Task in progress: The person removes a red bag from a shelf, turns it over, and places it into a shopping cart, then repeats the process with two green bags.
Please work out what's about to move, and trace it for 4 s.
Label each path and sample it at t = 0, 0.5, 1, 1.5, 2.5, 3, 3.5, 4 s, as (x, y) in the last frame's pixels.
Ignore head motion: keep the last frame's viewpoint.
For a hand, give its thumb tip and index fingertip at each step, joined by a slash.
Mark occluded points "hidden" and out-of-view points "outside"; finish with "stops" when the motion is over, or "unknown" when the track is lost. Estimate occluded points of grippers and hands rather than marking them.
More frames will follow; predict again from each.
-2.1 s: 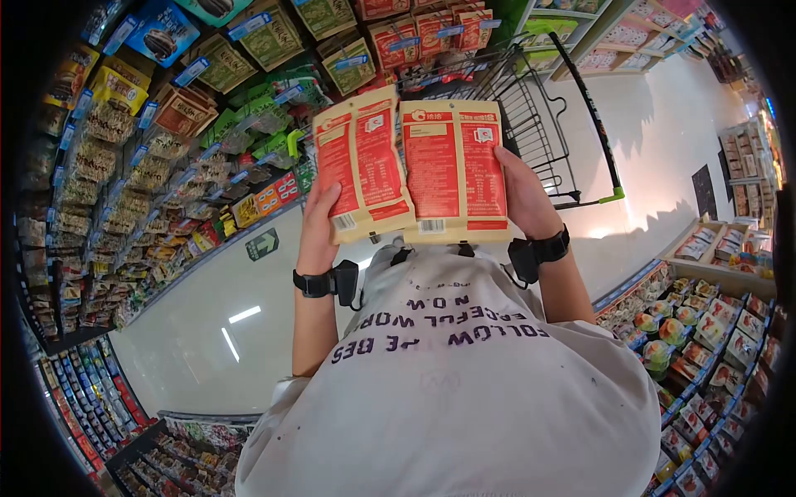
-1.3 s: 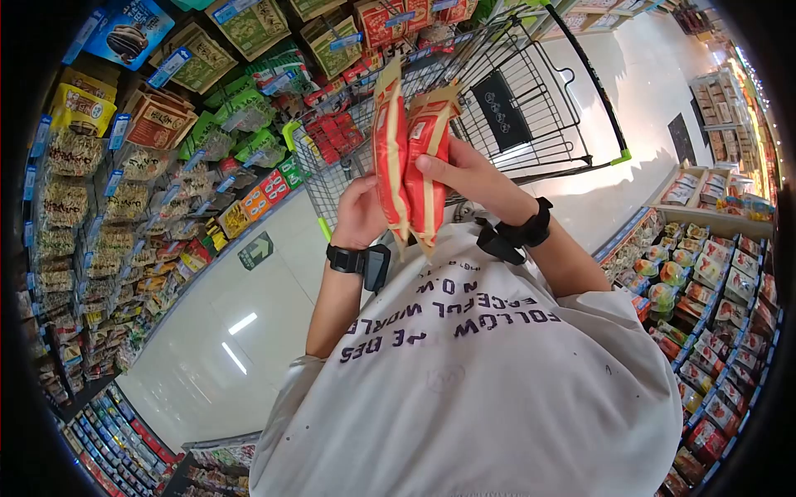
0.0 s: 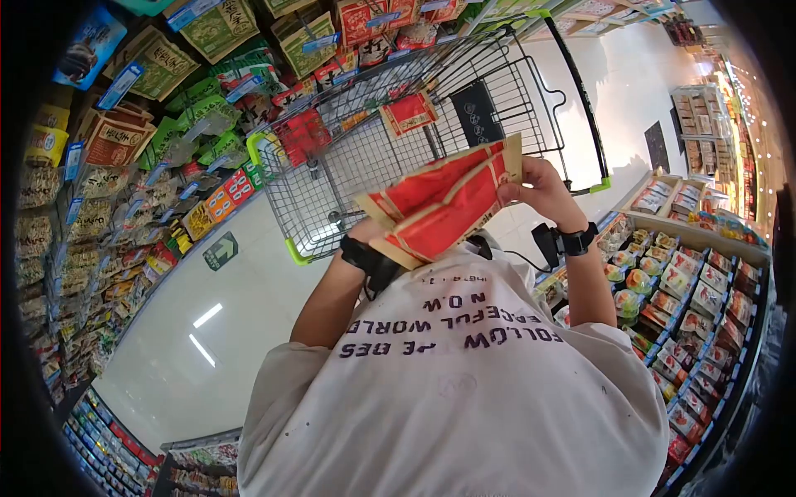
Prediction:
red and tan sunflower seed bag: (420, 188) (435, 140) hidden hidden hidden hidden hidden hidden
red and tan sunflower seed bag: (453, 211) (470, 126) (433, 114) (428, 123) (435, 144) stops
left hand: (407, 194)/(426, 179) (425, 152)/(420, 146) (404, 144)/(399, 146) (403, 145)/(397, 150) (353, 226)/(345, 222) (355, 246)/(352, 250) (341, 289)/(330, 284) (205, 204)/(200, 180)
right hand: (500, 192)/(495, 173) (476, 150)/(471, 154) (444, 135)/(449, 130) (434, 138)/(433, 117) (452, 195)/(456, 193) (466, 224)/(462, 223) (444, 243)/(447, 240) (375, 105)/(362, 84)

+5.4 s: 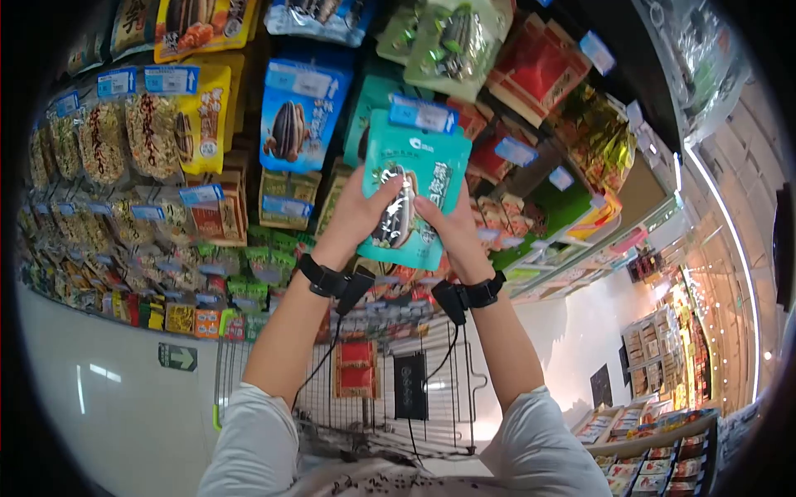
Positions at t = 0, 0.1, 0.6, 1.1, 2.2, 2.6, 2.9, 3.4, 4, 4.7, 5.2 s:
teal sunflower seed bag: (408, 193) (407, 225) (440, 371) (491, 395) (476, 416) (451, 460) (462, 442) (418, 451) (331, 459) (327, 442) (352, 439)
teal sunflower seed bag: hidden hidden hidden (537, 398) (530, 408) (512, 440) (517, 439) (481, 444) (421, 454) (408, 466) (416, 472)
left hand: (399, 180)/(395, 174) (398, 219)/(395, 210) (436, 372)/(424, 357) (514, 419)/(504, 397) (499, 451)/(487, 437) (479, 477)/(473, 460) (481, 473)/(474, 458) (431, 479)/(422, 464) (337, 494)/(329, 476) (308, 465)/(311, 445) (330, 456)/(339, 440)
right hand: (415, 202)/(440, 167) (418, 239)/(442, 197) (474, 390)/(465, 372) (542, 412)/(533, 398) (535, 423)/(530, 407) (517, 449)/(511, 422) (523, 452)/(515, 431) (487, 453)/(475, 438) (431, 460)/(419, 445) (416, 471)/(408, 459) (421, 477)/(415, 462)

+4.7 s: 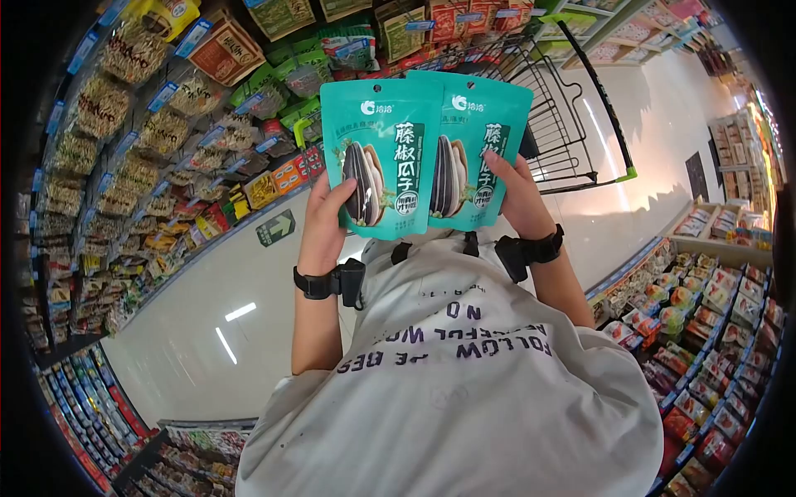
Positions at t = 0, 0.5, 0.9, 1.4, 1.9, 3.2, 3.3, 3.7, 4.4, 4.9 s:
teal sunflower seed bag: (379, 159) (413, 147) (380, 142) (280, 171) (287, 167) (347, 152) (346, 155) (335, 148) (423, 86) (543, 68)
teal sunflower seed bag: (479, 152) (495, 164) (466, 145) (491, 136) (477, 135) (372, 160) (371, 162) (383, 139) (538, 93) (593, 81)
left hand: (350, 180)/(353, 158) (374, 158)/(384, 141) (340, 158)/(352, 137) (280, 179)/(322, 162) (292, 169)/(330, 139) (330, 148)/(358, 145) (336, 154)/(358, 146) (320, 166)/(338, 137) (372, 106)/(431, 61) (523, 78)/(535, 47)
right hand: (491, 155)/(478, 144) (501, 167)/(490, 150) (498, 138)/(478, 128) (492, 130)/(435, 129) (466, 132)/(418, 127) (354, 180)/(360, 129) (355, 185)/(360, 132) (393, 171)/(388, 131) (584, 95)/(537, 84) (637, 92)/(580, 63)

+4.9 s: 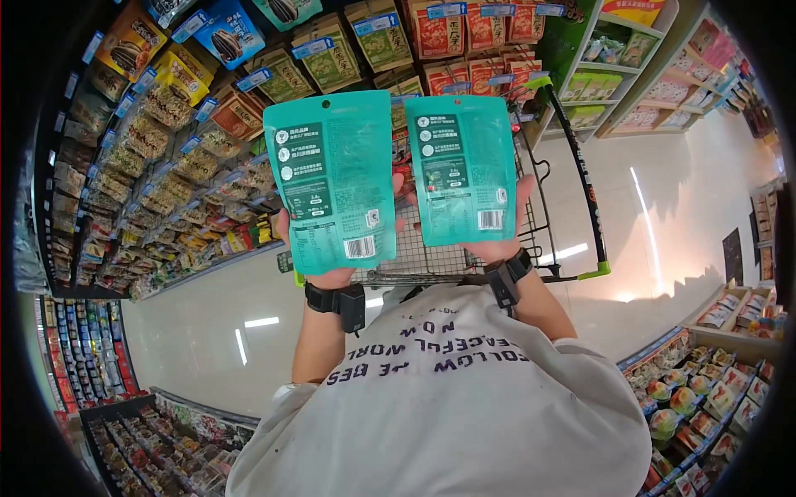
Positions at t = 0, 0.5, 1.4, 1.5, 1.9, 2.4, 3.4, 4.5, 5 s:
teal sunflower seed bag: (333, 184) (355, 189) (379, 185) (374, 185) (370, 185) (389, 185) (377, 200) (359, 213) (292, 224)
teal sunflower seed bag: (463, 170) (506, 159) (523, 172) (521, 172) (525, 177) (528, 175) (518, 175) (441, 194) (376, 194)
left hand: (275, 211)/(347, 158) (295, 221)/(365, 160) (326, 212)/(388, 156) (325, 213)/(386, 157) (311, 209)/(382, 160) (329, 208)/(401, 164) (353, 229)/(395, 176) (353, 243)/(347, 220) (292, 261)/(292, 233)
right hand: (540, 173)/(451, 150) (576, 171)/(477, 134) (563, 198)/(509, 158) (559, 201)/(508, 164) (579, 204)/(500, 151) (578, 202)/(505, 151) (566, 193)/(491, 154) (455, 220)/(439, 199) (379, 229)/(370, 194)

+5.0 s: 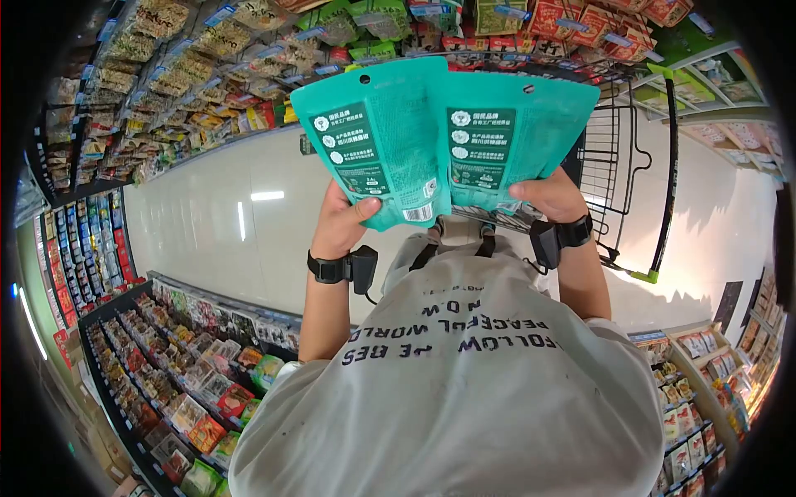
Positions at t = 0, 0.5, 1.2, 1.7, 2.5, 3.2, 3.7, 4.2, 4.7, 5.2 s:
teal sunflower seed bag: (379, 143) (343, 144) (378, 142) (410, 165) (358, 168) (361, 143) (336, 129) (293, 148) (287, 150) (284, 150)
teal sunflower seed bag: (512, 140) (435, 142) (509, 201) (534, 225) (457, 182) (483, 176) (558, 171) (529, 199) (529, 206) (518, 214)
left hand: (376, 199)/(374, 153) (317, 162)/(332, 138) (342, 179)/(359, 137) (369, 189)/(392, 147) (325, 170)/(345, 156) (312, 150)/(338, 140) (293, 147)/(320, 128) (271, 152)/(337, 125) (262, 152)/(321, 124) (267, 153)/(321, 127)
right hand: (511, 190)/(498, 133) (445, 172)/(439, 141) (496, 247)/(508, 187) (520, 268)/(534, 212) (492, 188)/(474, 167) (548, 189)/(505, 159) (593, 209)/(563, 165) (554, 208)/(509, 155) (537, 212)/(490, 167) (518, 206)/(469, 172)

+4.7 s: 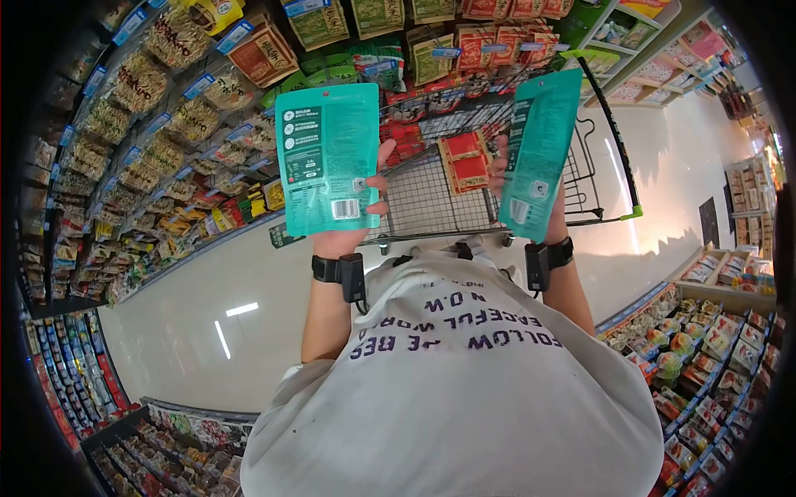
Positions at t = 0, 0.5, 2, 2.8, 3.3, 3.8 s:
teal sunflower seed bag: (330, 160) (326, 162) (380, 151) (395, 157) (403, 134) (433, 162)
teal sunflower seed bag: (539, 154) (538, 153) (484, 166) (484, 154) (479, 145) (466, 119)
left hand: (304, 165)/(359, 133) (308, 167)/(359, 136) (376, 179)/(363, 153) (370, 154)/(393, 157) (396, 148)/(399, 140) (427, 175)/(429, 162)
right hand: (546, 154)/(499, 140) (535, 148)/(494, 137) (503, 172)/(501, 150) (494, 193)/(495, 150) (504, 147)/(494, 140) (451, 169)/(468, 160)

